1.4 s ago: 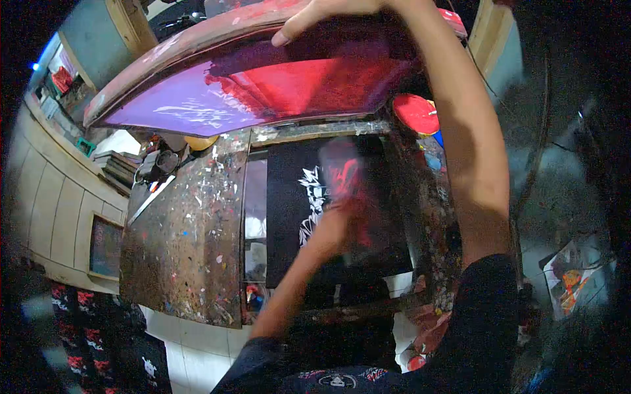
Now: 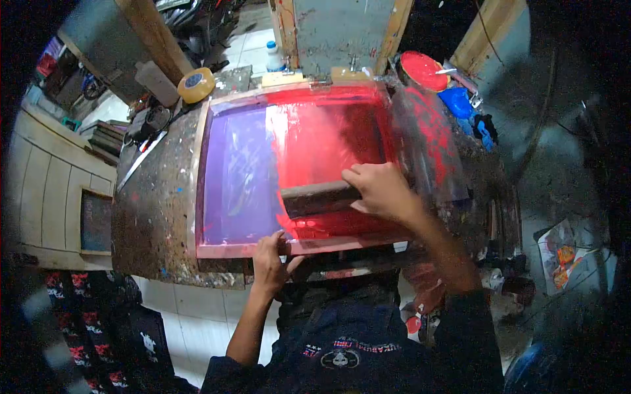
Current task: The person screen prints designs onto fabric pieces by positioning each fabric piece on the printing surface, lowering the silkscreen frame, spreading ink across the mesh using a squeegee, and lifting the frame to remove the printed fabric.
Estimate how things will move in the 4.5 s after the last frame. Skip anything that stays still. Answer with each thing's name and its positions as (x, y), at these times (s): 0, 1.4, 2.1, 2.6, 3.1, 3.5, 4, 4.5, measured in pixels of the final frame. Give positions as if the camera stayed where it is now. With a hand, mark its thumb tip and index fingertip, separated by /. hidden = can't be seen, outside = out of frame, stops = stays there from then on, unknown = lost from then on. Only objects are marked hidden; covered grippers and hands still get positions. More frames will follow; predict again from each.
wooden silkscreen frame: (294, 169) (291, 163) (300, 168) (292, 158) (283, 49) (300, 29) (280, 21) (267, 23)
wooden squeegee: (335, 195) (323, 85) (337, 228) (339, 217) outside outside hidden hidden
clear film with red print: (430, 143) (430, 143) (430, 143) (430, 143) (410, 138) (340, 160) stops
black printed fabric piece: (335, 160) (335, 160) (335, 160) (335, 160) (335, 160) (339, 157) (278, 171) (182, 225)
left hand: (303, 256)/(282, 230) (303, 255)/(283, 237) (302, 255)/(284, 240) (299, 242)/(268, 223) (432, 182)/(424, 158) (345, 234)/(351, 210) (200, 214)/(211, 195) (331, 203)/(340, 175)
right hand: (353, 206)/(352, 184) (325, 91)/(331, 75) (356, 231)/(351, 217) (354, 225)/(355, 195) (351, 55)/outside (346, 10)/outside outside outside

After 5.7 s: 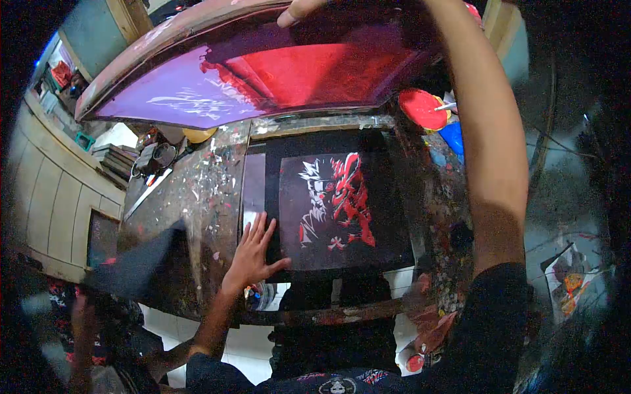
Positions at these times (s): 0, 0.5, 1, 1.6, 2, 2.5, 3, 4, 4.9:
wooden silkscreen frame: (268, 69) (271, 70) (269, 69) (271, 70) (272, 70) (269, 69) (269, 66) (270, 93) (290, 215)
wooden squeegee: hidden hidden hidden hidden hidden hidden hidden (284, 28) (325, 257)
clear film with red print: (333, 209) (333, 209) (333, 209) (333, 209) (333, 209) (333, 209) (333, 209) (437, 188) (427, 179)
right hand: (297, 21)/outside (295, 21)/outside (296, 22)/outside (296, 21)/outside (296, 20)/outside (295, 19)/outside (297, 19)/outside (308, 96)/(319, 8) (343, 260)/(338, 245)

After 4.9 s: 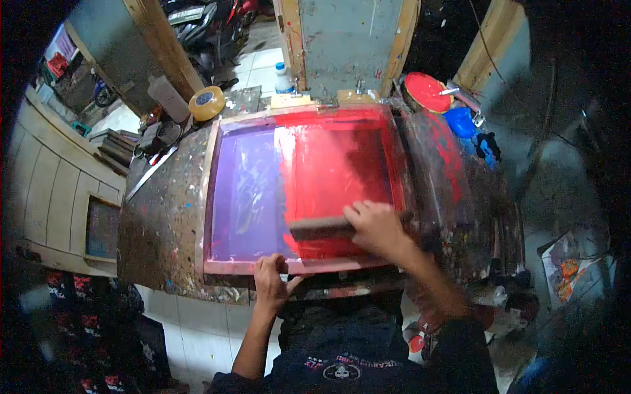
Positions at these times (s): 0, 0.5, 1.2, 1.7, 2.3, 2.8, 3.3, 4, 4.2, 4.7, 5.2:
wooden squeegee: (340, 228) (344, 249) (331, 125) (318, 116) (324, 165) (326, 112) (333, 116) (357, 175) (339, 128) (325, 113) (335, 182)
right hand: (357, 231)/(353, 216) (360, 252)/(358, 239) (333, 133)/(341, 118) (320, 125)/(320, 102) (335, 167)/(333, 156) (321, 121)/(327, 104) (335, 123)/(344, 108) (358, 189)/(376, 182) (347, 143)/(358, 128) (325, 120)/(328, 99) (339, 191)/(344, 172)

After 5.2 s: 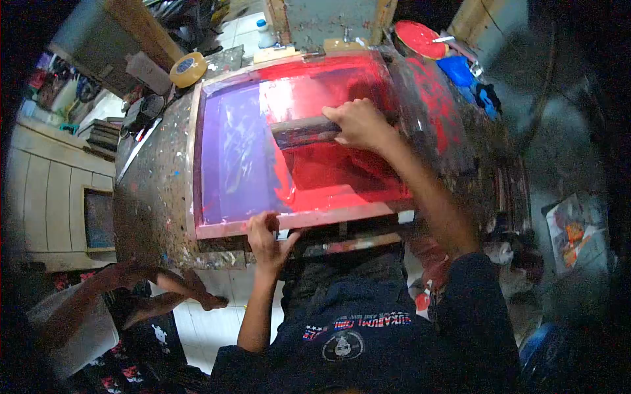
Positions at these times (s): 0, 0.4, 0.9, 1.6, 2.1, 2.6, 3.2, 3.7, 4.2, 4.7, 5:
wooden silkscreen frame: (294, 143) (294, 146) (294, 147) (253, 104) (243, 13) (227, 19) outside outside (345, 7) (291, 134) (282, 138)
wooden squeegee: (325, 128) (336, 179) (340, 201) (307, 59) outside outside outside outside outside (336, 177) (335, 168)
clear film with red print: (434, 113) (434, 113) (434, 113) (434, 113) (434, 113) (434, 113) (333, 131) (465, 118) (483, 134) stops
black printed fabric piece: hidden hidden hidden (337, 169) (294, 142) (201, 203) (183, 206) hidden hidden hidden hidden
left hand: (300, 228)/(274, 214) (302, 230)/(273, 214) (298, 229)/(271, 215) (312, 204)/(282, 181) (233, 201)/(239, 188) (167, 271)/(164, 255) (303, 176)/(295, 180) (442, 148)/(438, 138) (362, 151)/(296, 111) (288, 227)/(262, 205) (290, 229)/(264, 210)
right hand: (331, 137)/(335, 117) (352, 188)/(344, 168) (354, 208)/(349, 200) (337, 108)/(344, 37) outside outside outside outside (332, 27)/outside (349, 182)/(347, 164) (349, 173)/(341, 144)

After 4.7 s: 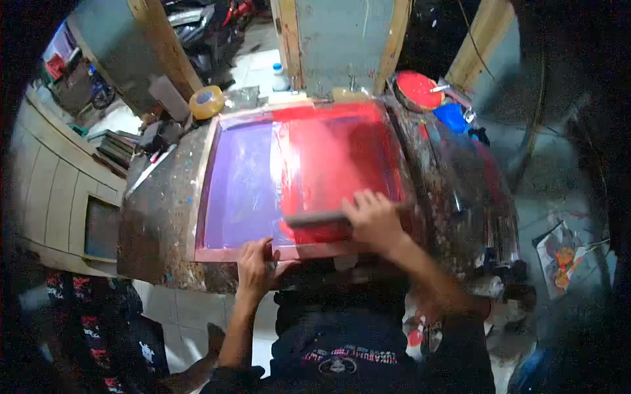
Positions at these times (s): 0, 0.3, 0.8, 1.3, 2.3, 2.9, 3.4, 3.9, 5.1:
wooden silkscreen frame: (301, 177) (292, 180) (291, 180) (291, 173) (288, 174) (295, 175) (292, 174) (292, 176) (286, 177)
wooden squeegee: (337, 218) (338, 209) (338, 217) (322, 114) (335, 197) (347, 242) stops
metal clamp screw: (352, 81) (352, 81) (352, 81) (352, 81) (352, 81) (352, 81) (327, 93) (322, 90) (319, 90)
left hand: (292, 259)/(272, 237) (293, 261)/(272, 242) (293, 260)/(271, 243) (294, 262)/(269, 243) (294, 262)/(273, 246) (293, 262)/(274, 247) (292, 264)/(273, 246) (293, 267)/(273, 246) (291, 273)/(277, 260)
right hand: (349, 222)/(348, 206) (350, 214)/(344, 189) (352, 222)/(348, 203) (321, 117)/(324, 100) (345, 195)/(342, 189) (350, 169)/(366, 163) (315, 89)/(325, 91) (314, 87)/(325, 90) (318, 87)/(317, 94)

